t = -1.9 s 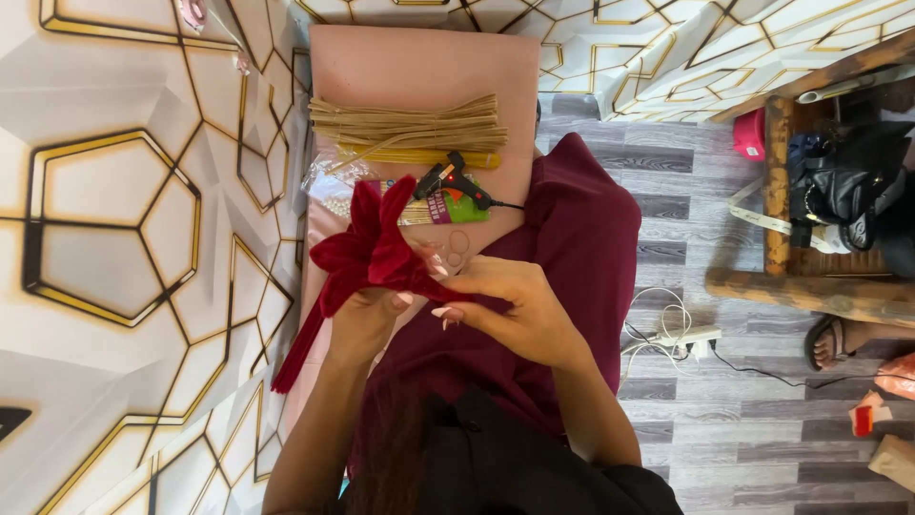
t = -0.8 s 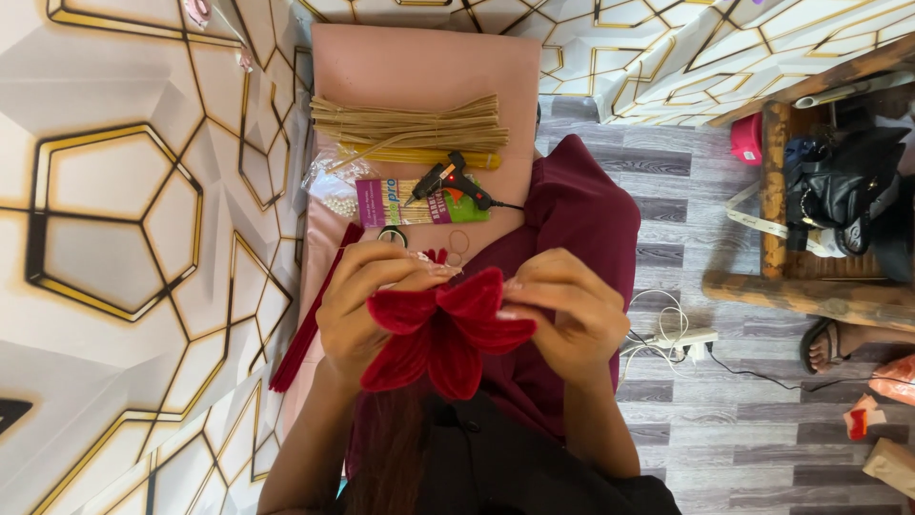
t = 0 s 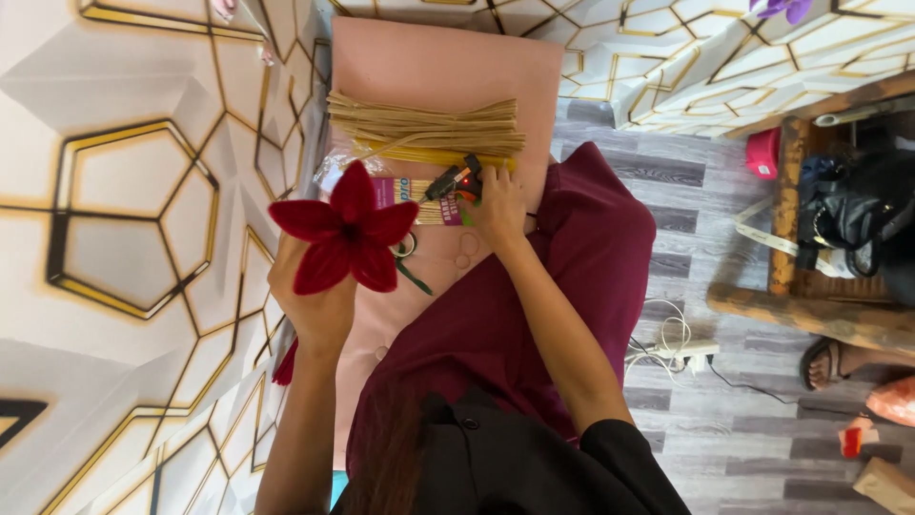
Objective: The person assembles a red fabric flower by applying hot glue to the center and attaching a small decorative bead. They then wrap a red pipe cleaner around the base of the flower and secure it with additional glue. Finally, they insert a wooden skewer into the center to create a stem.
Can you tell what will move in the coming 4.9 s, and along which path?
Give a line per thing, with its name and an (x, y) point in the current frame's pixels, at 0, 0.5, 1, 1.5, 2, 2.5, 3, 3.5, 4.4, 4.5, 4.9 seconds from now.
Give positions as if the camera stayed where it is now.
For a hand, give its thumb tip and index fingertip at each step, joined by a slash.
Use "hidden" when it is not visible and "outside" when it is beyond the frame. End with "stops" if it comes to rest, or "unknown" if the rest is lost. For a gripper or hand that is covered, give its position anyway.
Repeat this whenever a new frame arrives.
red fabric flower: (347, 232) (338, 222) (378, 226) (388, 230) (389, 228) (391, 228) (391, 229) (396, 229) stops
black hot glue gun: (459, 179) (492, 152) (508, 168) (447, 195) (439, 196) (437, 194) (435, 193) (433, 188) (423, 181) stops
left hand: (353, 232)/(349, 229) (349, 232)/(337, 218) (377, 228)/(375, 216) (388, 231)/(390, 215) (387, 228)/(391, 211) (390, 229)/(392, 212) (392, 231)/(394, 212) (398, 235)/(399, 216) stops
right hand: (461, 205)/(483, 183) (493, 174)/(514, 154) (498, 188)/(532, 167) (469, 206)/(497, 188) (472, 211)/(493, 190) (473, 209)/(490, 188) (475, 206)/(488, 187) (480, 200)/(491, 188) (482, 195)/(489, 186) (480, 199)/(488, 190) (479, 201)/(488, 193)

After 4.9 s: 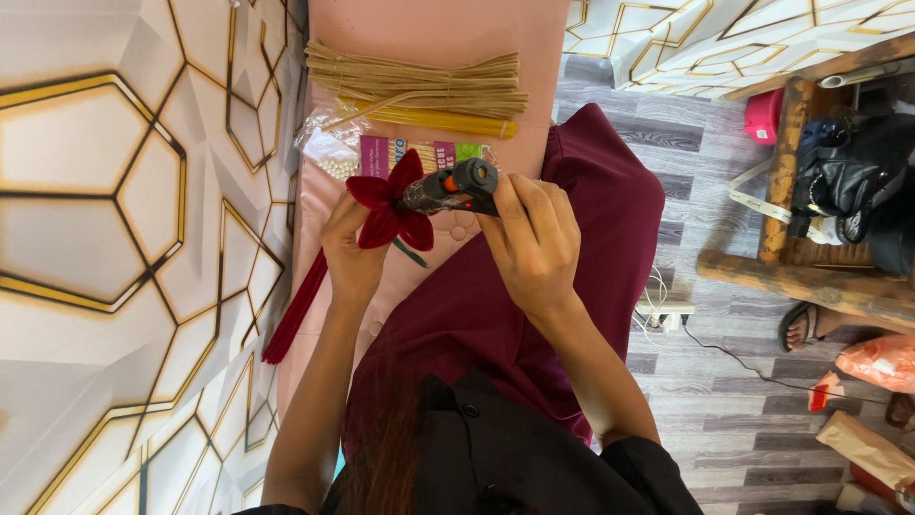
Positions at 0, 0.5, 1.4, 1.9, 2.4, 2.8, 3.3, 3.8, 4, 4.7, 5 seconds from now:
red fabric flower: (390, 205) (393, 203) (387, 197) (322, 186) (237, 199) (247, 246) (235, 263) (249, 245) (265, 239) (242, 213) (272, 216)
black hot glue gun: (455, 187) (455, 191) (475, 176) (477, 126) (467, 134) (483, 144) stops
clear bag of pearl beads: (329, 142) (329, 142) (329, 142) (329, 142) (329, 142) (329, 142) (284, 140) (256, 95) (280, 102) (400, 238) (393, 237)
left hand: (391, 209)/(394, 190) (394, 207)/(397, 188) (393, 204)/(390, 187) (340, 201)/(332, 205) (244, 205)/(245, 216) (243, 245)/(237, 258) (241, 237)/(227, 236) (252, 238)/(243, 237) (259, 238)/(256, 253) (265, 227)/(239, 229) (307, 232)/(280, 230)
right hand: (482, 178)/(494, 170) (479, 182)/(489, 175) (487, 183)/(511, 168) (477, 143)/(501, 118) (463, 149)/(467, 138) (349, 141)/(345, 108) (321, 117)/(323, 109) (303, 56)/(304, 61) (349, 67)/(336, 76) (432, 226)/(427, 213) (425, 234)/(423, 231)

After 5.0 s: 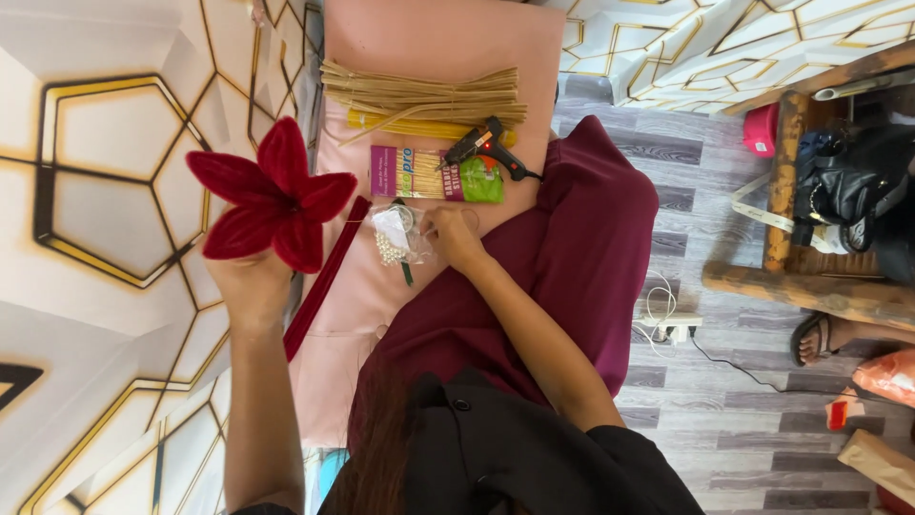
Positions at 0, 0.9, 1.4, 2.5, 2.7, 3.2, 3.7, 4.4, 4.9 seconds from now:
red fabric flower: (280, 199) (367, 203) (371, 204) (384, 210) (388, 211) (429, 224) (466, 241) stops
clear bag of pearl beads: (396, 233) (399, 261) hidden (395, 271) (395, 267) (423, 256) stops
small pearl bead: hidden hidden hidden hidden hidden (485, 235) (489, 251) (485, 254) (467, 238)
left hand: (313, 215)/(288, 212) (388, 225)/(364, 195) (389, 228)/(366, 195) (398, 226)/(385, 212) (393, 227)/(386, 231) (424, 228)/(426, 210) (468, 241)/(468, 224) stops
right hand: (427, 236)/(426, 232) (398, 244)/(394, 245) (393, 240)/(392, 232) (404, 245)/(401, 244) (409, 242)/(405, 239) (483, 244)/(486, 229) (494, 256)/(493, 244) (495, 256)/(488, 251) (500, 259)/(493, 254)

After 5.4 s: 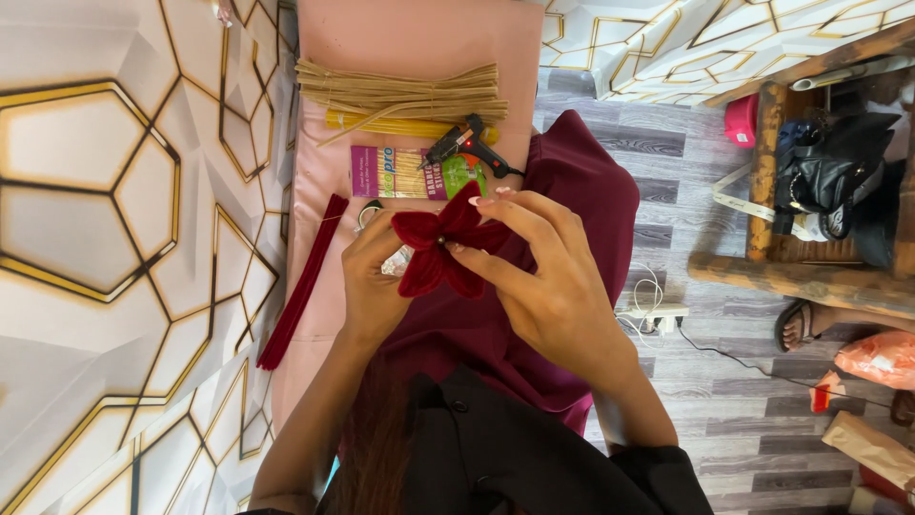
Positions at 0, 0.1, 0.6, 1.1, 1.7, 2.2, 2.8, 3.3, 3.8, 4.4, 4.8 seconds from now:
red fabric flower: (442, 245) (441, 245) (441, 250) (440, 249) (441, 251) (442, 254) (442, 255) (441, 256) (441, 259) (445, 265) (448, 264)
left hand: (439, 240)/(441, 232) (441, 239)/(440, 230) (445, 245)/(440, 226) (448, 246)/(444, 229) (449, 244)/(446, 224) (449, 248)/(444, 229) (448, 247)/(445, 232) (450, 249)/(446, 227) (452, 250)/(449, 228) (450, 257)/(448, 234) (448, 250)/(450, 233)
right hand: (497, 251)/(457, 245) (492, 247)/(451, 241) (489, 237)/(454, 243) (490, 239)/(455, 242) (495, 241)/(459, 244) (496, 242)/(455, 253) (500, 248)/(454, 252) (506, 242)/(456, 251) (500, 252)/(452, 259) (467, 269)/(458, 262) (475, 263)/(463, 261)

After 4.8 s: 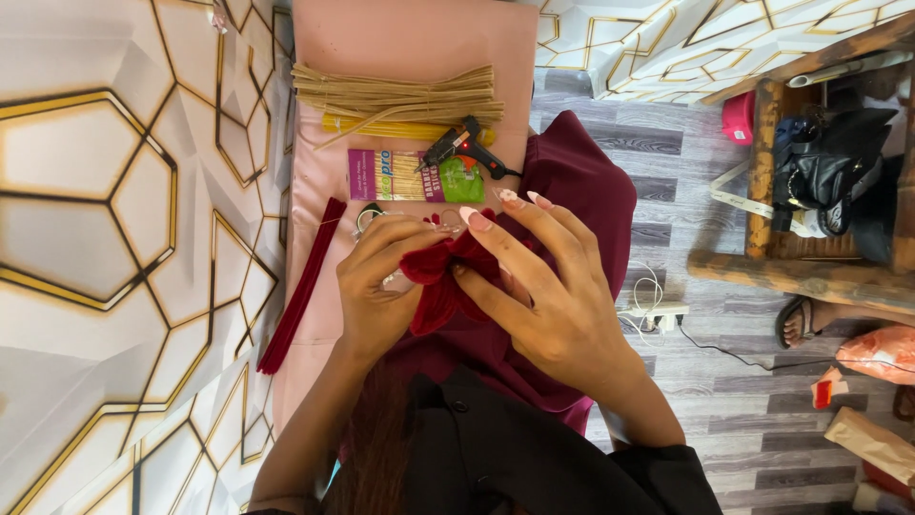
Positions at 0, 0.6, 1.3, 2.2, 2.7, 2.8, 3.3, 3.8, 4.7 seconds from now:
red fabric flower: (445, 267) (436, 267) (441, 264) (395, 219) (409, 212) (411, 212) (426, 215) (420, 209) (414, 218)
small pearl bead: hidden hidden (441, 256) (398, 216) (409, 209) (409, 209) (425, 213) (420, 204) (409, 214)
left hand: (445, 253)/(446, 236) (441, 256)/(440, 236) (444, 258)/(438, 241) (401, 217)/(394, 215) (405, 224)/(410, 200) (404, 220)/(410, 199) (418, 225)/(427, 209) (423, 208)/(421, 203) (400, 204)/(405, 198)
right hand: (471, 266)/(459, 265) (469, 272)/(445, 263) (489, 270)/(451, 262) (535, 189)/(525, 224) (492, 204)/(494, 186) (499, 202)/(491, 203) (453, 247)/(445, 251) (518, 204)/(499, 221) (430, 254)/(446, 240)

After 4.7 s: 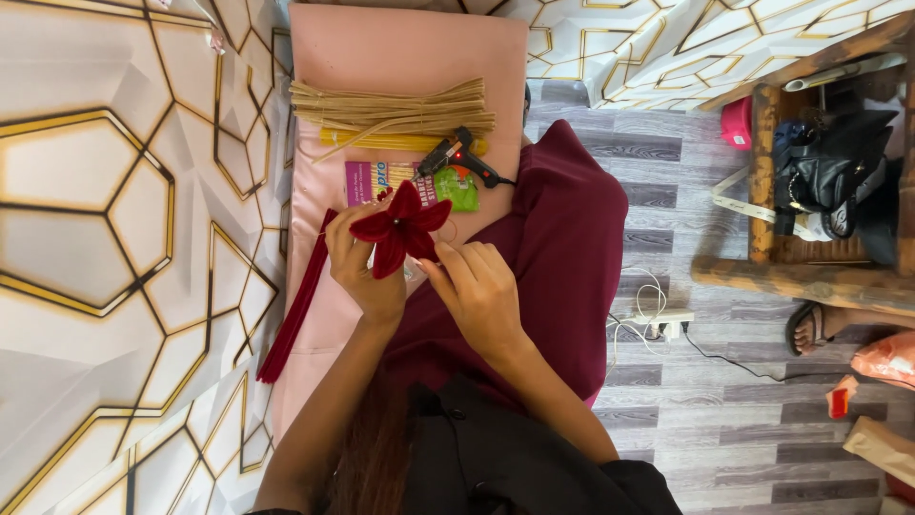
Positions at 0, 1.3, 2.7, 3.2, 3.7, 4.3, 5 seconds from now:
red fabric flower: (402, 226) (399, 207) (424, 193) (451, 177) (502, 152) (473, 192) (457, 307)
small pearl bead: (397, 222) (399, 206) hidden hidden hidden hidden (459, 290)
left hand: (389, 212)/(393, 206) (407, 210)/(391, 193) (453, 238)/(437, 229) (444, 232)/(444, 251) (334, 234)/(325, 264) (489, 240)/(482, 241) (475, 274)/(474, 260)
right hand: (418, 260)/(434, 246) (472, 274)/(477, 274) (462, 240)/(465, 233) (466, 242)/(464, 234) (496, 227)/(489, 217) (463, 277)/(468, 256) (464, 268)/(471, 268)

